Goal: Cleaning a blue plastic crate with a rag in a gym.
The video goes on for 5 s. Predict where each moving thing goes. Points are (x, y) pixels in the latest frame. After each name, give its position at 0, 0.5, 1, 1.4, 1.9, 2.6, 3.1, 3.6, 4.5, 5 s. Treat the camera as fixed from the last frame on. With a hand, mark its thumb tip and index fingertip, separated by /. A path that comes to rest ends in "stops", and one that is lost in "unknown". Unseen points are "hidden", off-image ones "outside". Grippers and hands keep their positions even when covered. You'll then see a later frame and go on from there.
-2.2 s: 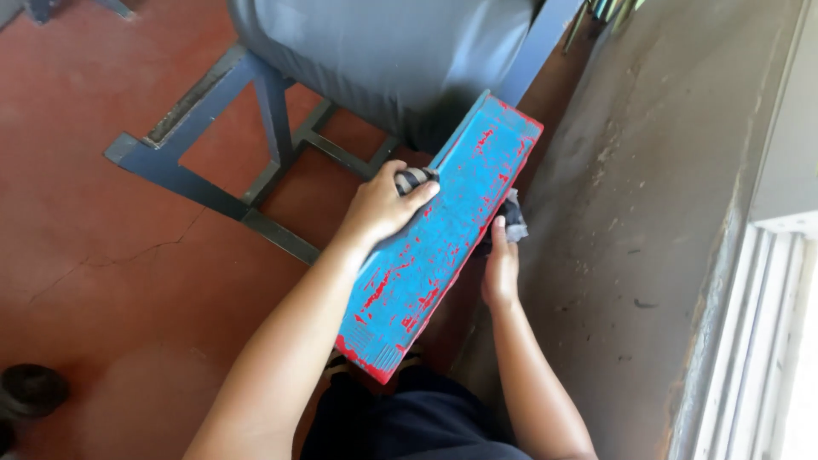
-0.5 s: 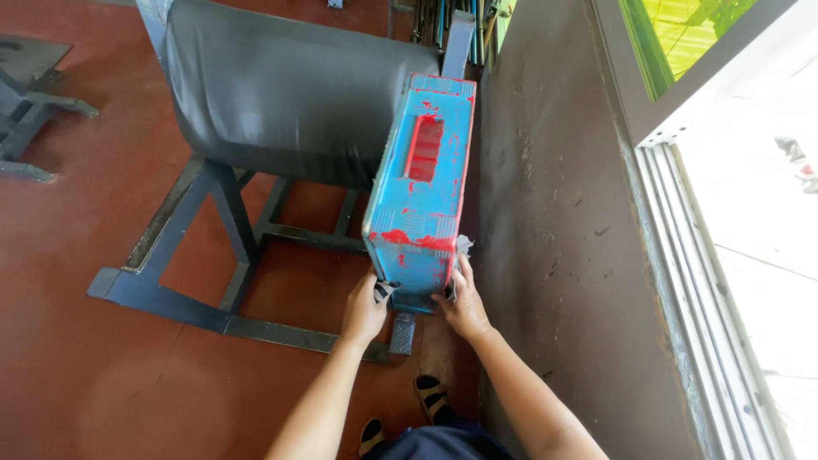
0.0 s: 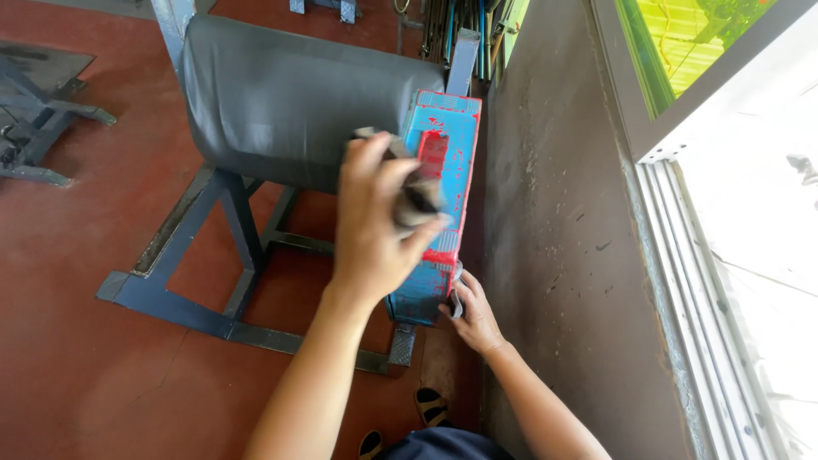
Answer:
blue and red plastic crate: (437, 211) (435, 214) (441, 193) (436, 191) (446, 191) (434, 194) (424, 184) (427, 180) (361, 283) (355, 303)
black and beige striped rag: (412, 192) (432, 185) (432, 178) (447, 175) (423, 193) (446, 198) (397, 179) (408, 166) (288, 376) (296, 327)
grey rag: (456, 291) (509, 177) (445, 102) (431, 89) (431, 150) (435, 134) (406, 135) (411, 159) (417, 188) (402, 197)
left hand: (429, 211)/(410, 171) (424, 204)/(424, 162) (441, 199)/(442, 161) (454, 188)/(436, 155) (414, 186)/(404, 145) (446, 207)/(424, 162) (396, 175)/(375, 169) (408, 170)/(382, 172) (294, 364)/(279, 350) (287, 319)/(278, 302)
right hand: (436, 308)/(448, 280) (510, 210)/(489, 186) (440, 116)/(440, 93) (422, 95)/(449, 112) (445, 214)/(408, 189) (441, 166)/(448, 169) (412, 186)/(424, 185) (458, 87)/(445, 103) (416, 177)/(421, 188) (412, 209)/(402, 203)

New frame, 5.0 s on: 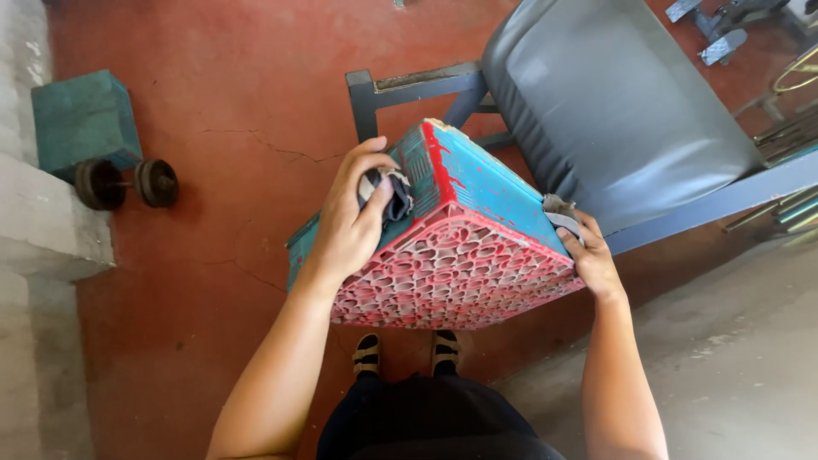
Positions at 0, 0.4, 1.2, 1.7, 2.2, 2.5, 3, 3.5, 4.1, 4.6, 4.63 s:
blue and red plastic crate: (437, 236) (445, 233) (446, 238) (447, 242) (500, 257) (515, 242) (491, 235) (482, 237) (532, 249) (529, 242) (528, 240)
black and beige striped rag: (386, 194) (416, 184) (353, 222) (302, 248) (382, 235) (445, 246) (432, 248) (409, 263) (462, 275) (485, 252) (485, 250)
grey rag: (562, 217) (509, 189) (538, 204) (501, 197) (576, 200) (570, 196) (494, 189) (475, 201) (540, 223) (596, 190) (589, 190)
left hand: (387, 182)/(395, 166) (438, 179)/(431, 162) (375, 218)/(375, 201) (314, 234)/(328, 227) (397, 233)/(395, 204) (448, 336)/(457, 257) (449, 229)/(432, 189) (428, 258)/(412, 220) (496, 275)/(496, 225) (505, 261)/(483, 224) (504, 262)/(483, 224)
right hand: (558, 234)/(556, 222) (515, 217)/(500, 192) (532, 220)/(534, 206) (480, 198)/(486, 199) (526, 211)/(532, 202) (540, 201)/(545, 183) (461, 220)/(467, 216) (439, 244)/(449, 218) (507, 244)/(524, 215) (576, 207)/(592, 185) (564, 211)/(578, 187)

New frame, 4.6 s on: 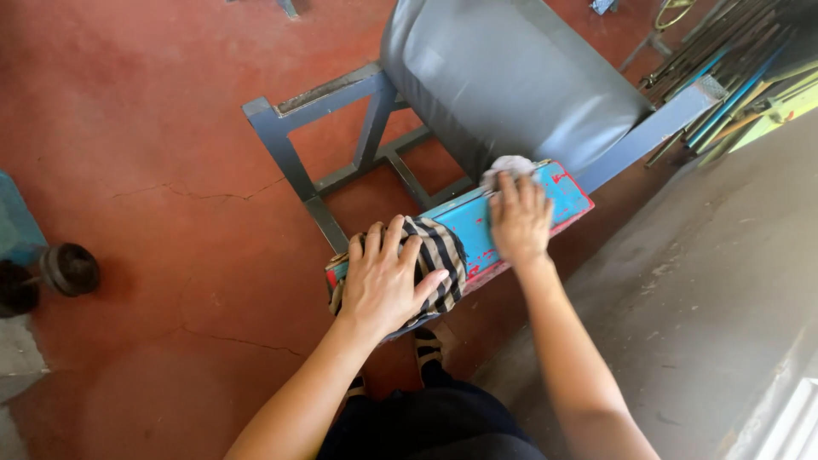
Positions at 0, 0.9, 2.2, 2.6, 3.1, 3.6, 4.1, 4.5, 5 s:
blue and red plastic crate: (464, 240) (472, 241) (475, 250) stops
black and beige striped rag: (422, 266) (431, 267) (389, 234) (378, 231) (392, 238) (387, 236) (387, 236) (390, 242) (383, 239)
grey rag: (510, 175) (469, 224) (431, 248) (444, 216) (553, 167) (456, 193) (487, 195) (473, 238) (409, 269)
left hand: (442, 273)/(414, 240) (451, 304)/(427, 245) (385, 251)/(380, 228) (369, 247)/(369, 226) (382, 254)/(381, 233) (378, 254)/(376, 235) (380, 253)/(378, 234) (380, 258)/(378, 240) (372, 252)/(370, 236)
right hand: (493, 201)/(499, 174) (472, 254)/(464, 224) (439, 276)/(429, 250) (435, 242)/(433, 219) (534, 182)/(539, 168) (469, 218)/(453, 196) (481, 221)/(477, 204) (495, 267)/(476, 256) (420, 295)/(413, 280)

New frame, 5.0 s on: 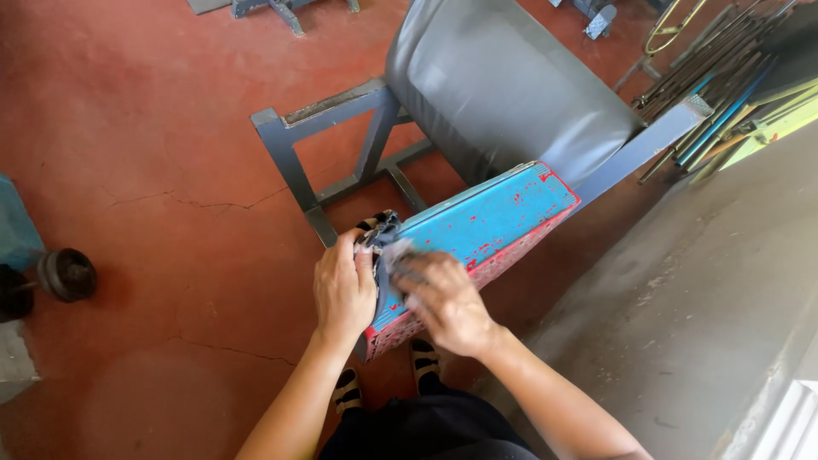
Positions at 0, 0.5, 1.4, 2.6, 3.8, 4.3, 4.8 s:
blue and red plastic crate: (467, 249) (471, 250) (447, 250) (461, 312) (451, 299) (461, 292) (461, 292)
black and beige striped rag: (378, 236) (395, 253) (326, 264) (338, 323) (351, 313) (399, 298) (464, 243)
grey rag: (403, 264) (538, 185) (396, 241) (433, 329) hidden (481, 352) (498, 281)
left hand: (367, 248)/(366, 234) (394, 266)/(383, 244) (324, 249)/(321, 254) (345, 309)/(337, 314) (356, 322)/(352, 303) (418, 322)/(416, 282) (478, 264)/(494, 243)
right hand: (413, 290)/(406, 276) (522, 204)/(523, 195) (337, 314)/(385, 248) (359, 358)/(414, 334) (461, 417)/(458, 413) (452, 363)/(472, 349) (481, 274)/(494, 258)

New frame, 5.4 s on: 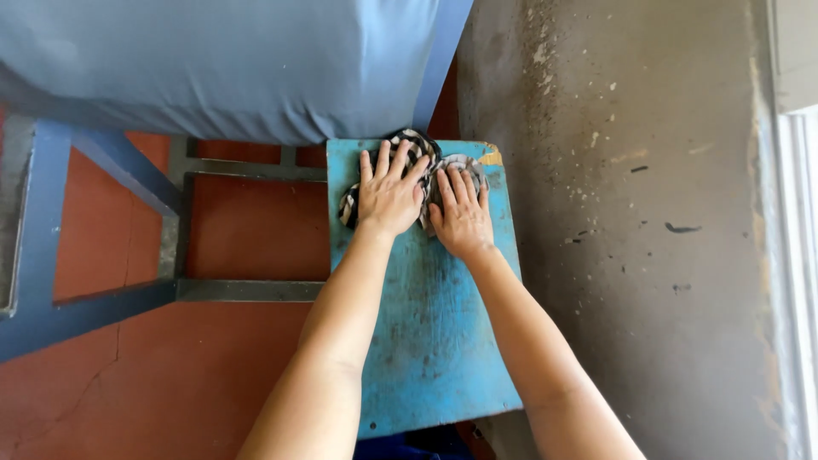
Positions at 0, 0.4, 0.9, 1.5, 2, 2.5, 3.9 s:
black and beige striped rag: (394, 172) (386, 288) (369, 399) (353, 267) (344, 188) (379, 252) (351, 368)
grey rag: (458, 183) (458, 293) (447, 366) (417, 239) (409, 167) (447, 248) (484, 340)
left hand: (420, 189)/(426, 162) (423, 308)/(423, 271) (418, 410)/(392, 370) (385, 274)/(368, 236) (373, 189)/(367, 157) (414, 274)/(414, 236) (373, 357)/(321, 344)
right hand: (432, 210)/(440, 172) (435, 331)/(436, 287) (429, 402)/(428, 359) (397, 262)/(389, 225) (385, 185)/(384, 149) (425, 280)/(430, 240) (491, 358)/(488, 333)

